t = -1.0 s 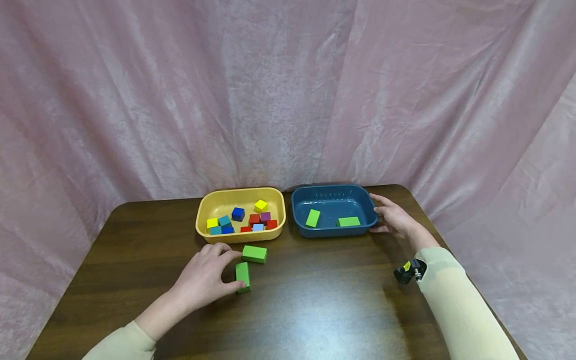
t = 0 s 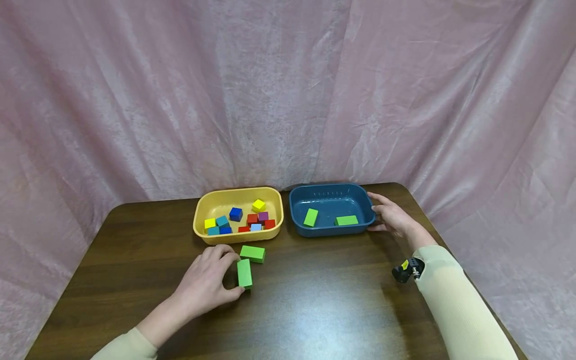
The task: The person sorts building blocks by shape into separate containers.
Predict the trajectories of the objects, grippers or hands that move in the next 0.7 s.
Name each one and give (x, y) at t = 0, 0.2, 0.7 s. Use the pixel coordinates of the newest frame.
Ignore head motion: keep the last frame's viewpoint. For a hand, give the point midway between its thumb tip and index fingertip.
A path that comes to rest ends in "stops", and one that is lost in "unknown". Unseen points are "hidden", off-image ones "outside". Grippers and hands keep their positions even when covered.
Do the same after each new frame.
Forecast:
green rectangular block: (245, 273) (249, 264) (261, 240)
left hand: (239, 274) (243, 265) (255, 241)

